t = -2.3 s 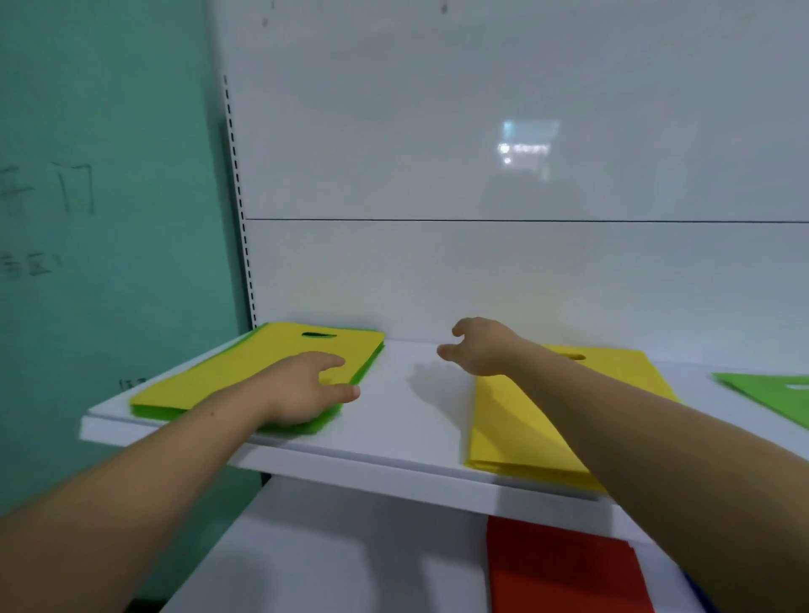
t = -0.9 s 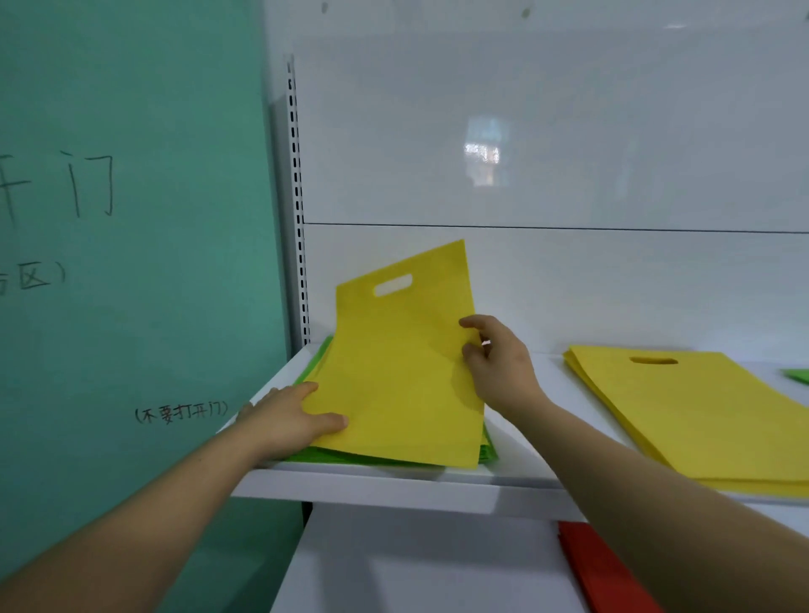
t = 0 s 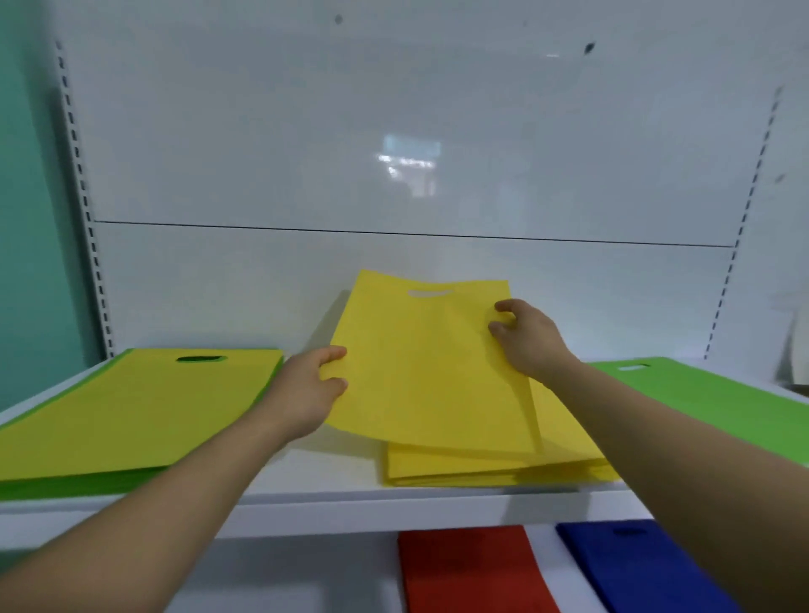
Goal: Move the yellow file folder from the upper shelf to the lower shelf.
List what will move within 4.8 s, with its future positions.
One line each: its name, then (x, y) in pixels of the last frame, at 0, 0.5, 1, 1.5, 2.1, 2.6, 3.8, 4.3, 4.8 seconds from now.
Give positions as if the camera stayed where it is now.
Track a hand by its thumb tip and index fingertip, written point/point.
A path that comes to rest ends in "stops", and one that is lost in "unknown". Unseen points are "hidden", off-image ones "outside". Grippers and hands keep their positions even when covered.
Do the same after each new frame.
yellow bag-style folder: (432, 364) (491, 403) (493, 406) (475, 413) (475, 413) (475, 413) (475, 413) hidden hidden
yellow bag-style folder: (145, 404) (145, 404) (145, 404) (145, 404) (145, 404) (157, 408) (349, 360) (481, 401) (491, 406)
left hand: (344, 373)/(344, 341) (490, 461)/(438, 406) (473, 478)/(448, 424) (399, 416)/(375, 382) (119, 415)/(108, 393) (66, 432)/(70, 405) (258, 382)/(252, 338) (429, 419)/(404, 381) (484, 471)/(430, 416)
right hand: (493, 316)/(498, 300) (523, 383)/(533, 381) (525, 385)/(541, 385) (455, 348)/(466, 335) (248, 381)/(277, 367) (239, 389)/(262, 367) (434, 310)/(442, 289) (527, 361)/(534, 355) (536, 393)/(540, 386)

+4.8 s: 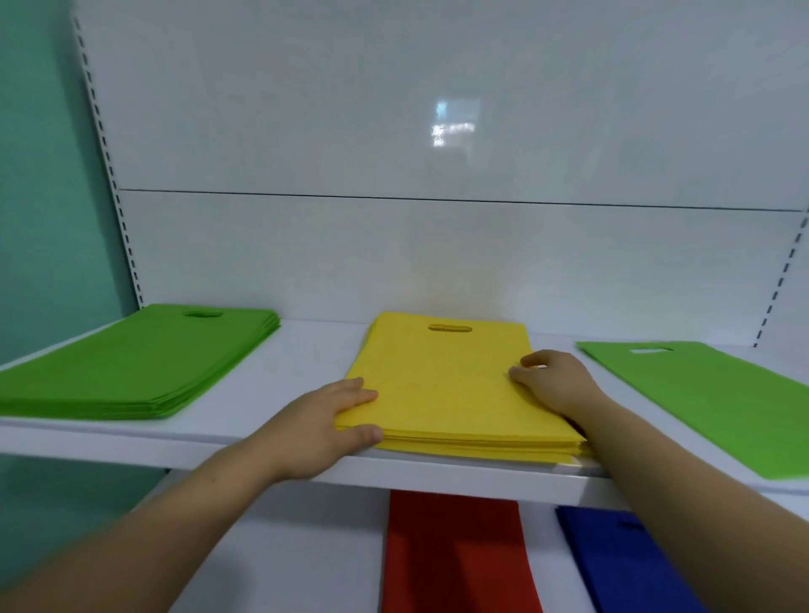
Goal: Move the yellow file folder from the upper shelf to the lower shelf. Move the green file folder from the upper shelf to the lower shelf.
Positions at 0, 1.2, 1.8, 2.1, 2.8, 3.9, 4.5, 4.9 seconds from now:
green bag-style folder: (145, 356) (145, 356) (162, 358) (167, 360) (173, 313) outside outside (787, 410)
left hand: (380, 434)/(379, 381) (124, 358)/(123, 339) (70, 372)/(77, 353) (76, 371)/(86, 357) (80, 348)/(99, 327) (763, 583)/(753, 459) (754, 426)/(735, 368) (749, 432)/(688, 376)
right hand: (509, 368)/(520, 362) (237, 326)/(272, 317) (213, 354)/(244, 339) (221, 352)/(251, 336) (234, 294)/(213, 254) unknown

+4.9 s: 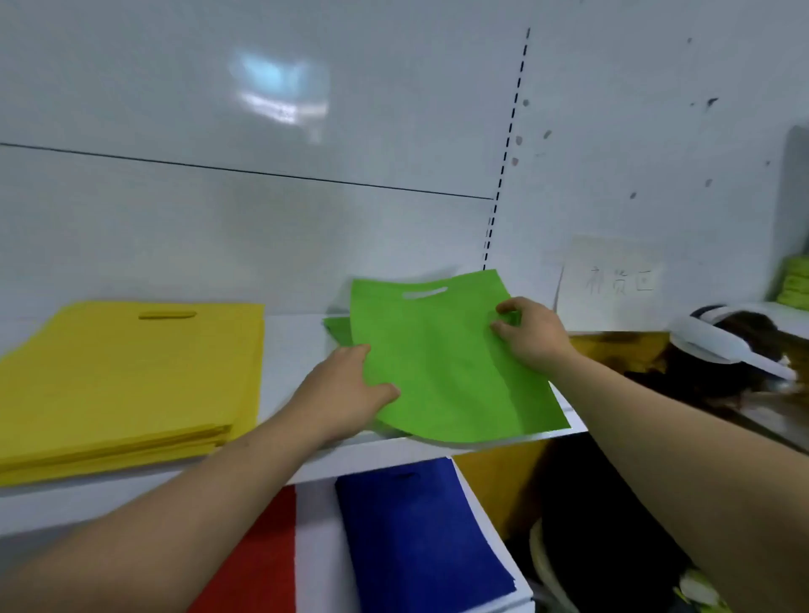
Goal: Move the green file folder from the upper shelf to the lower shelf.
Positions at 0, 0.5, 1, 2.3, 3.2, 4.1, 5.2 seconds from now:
green bag-style folder: (445, 360) (416, 361) (405, 365) (392, 367) (372, 338) stops
left hand: (398, 386)/(371, 342) (450, 411)/(396, 365) (448, 417)/(393, 373) (422, 413)/(375, 374) (387, 390)/(344, 351) unknown
right hand: (493, 320)/(501, 306) (459, 334)/(466, 321) (472, 340)/(474, 328) (459, 346)/(466, 339) (422, 322)/(430, 310) outside outside

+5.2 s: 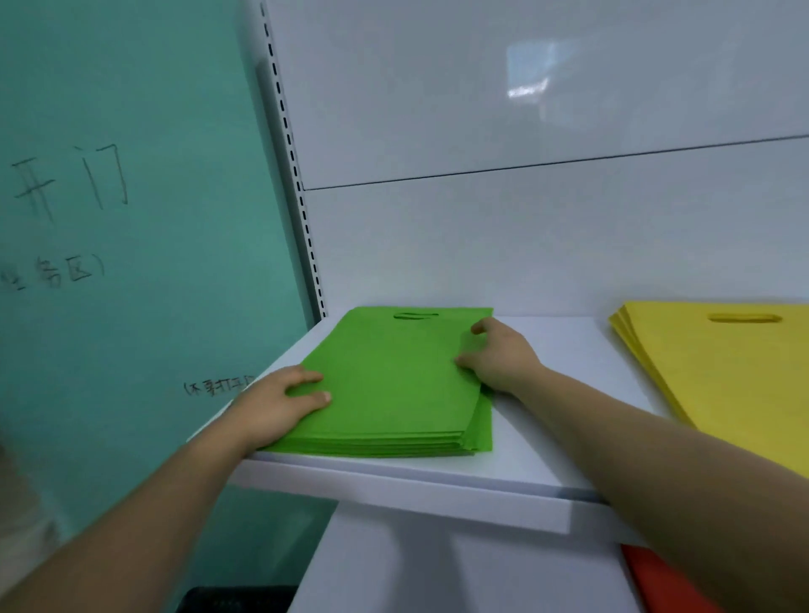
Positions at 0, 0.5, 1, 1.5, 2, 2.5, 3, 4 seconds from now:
green bag-style folder: (392, 373) (404, 360) (476, 301) outside hidden outside outside outside
left hand: (331, 397)/(325, 374) (328, 399)/(320, 364) (366, 352)/(366, 308) outside unknown
right hand: (456, 357)/(475, 331) (473, 316)/(455, 292) (611, 246)/(603, 192) unknown

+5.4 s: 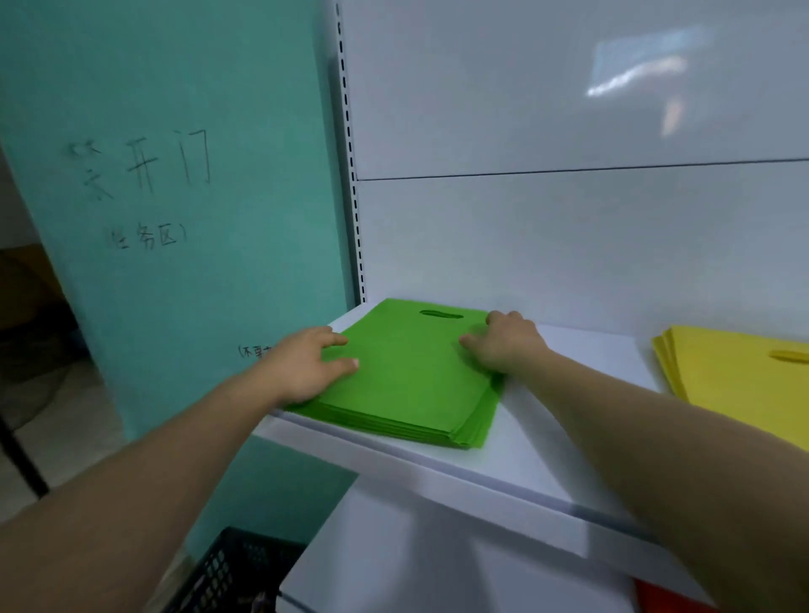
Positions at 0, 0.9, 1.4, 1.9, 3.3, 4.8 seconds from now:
green bag-style folder: (404, 364) (409, 362) (420, 318) (572, 347) hidden outside
left hand: (359, 362)/(347, 336) (342, 373)/(343, 334) (333, 347)/(335, 314) (425, 342)/(439, 291) unknown
right hand: (460, 333)/(493, 321) (486, 333)/(497, 295) (488, 260)/(492, 227) (707, 306)/(769, 232) unknown

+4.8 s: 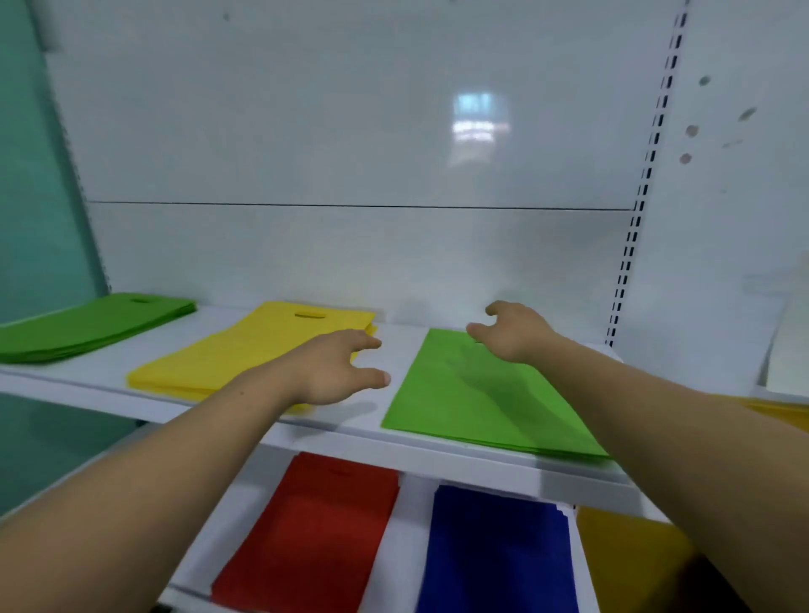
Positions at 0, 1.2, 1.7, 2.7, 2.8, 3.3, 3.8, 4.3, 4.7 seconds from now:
green bag-style folder: (89, 324) (89, 324) (89, 324) (92, 289) (80, 272) (108, 295) (194, 501) (570, 501) (577, 378)
left hand: (389, 375)/(382, 336) outside (23, 331)/(40, 313) (13, 301)/(24, 278) (7, 287)/(5, 262) (65, 307)/(91, 270) (205, 438)/(257, 367) (449, 442)/(485, 375) (487, 387)/(494, 330)
right hand: (468, 321)/(490, 308) (90, 316)/(136, 303) (128, 308)/(177, 302) (114, 247)/(117, 231) (106, 232)/(111, 215) (145, 262)/(172, 235) outside/(484, 508) outside (740, 361)/(760, 316)

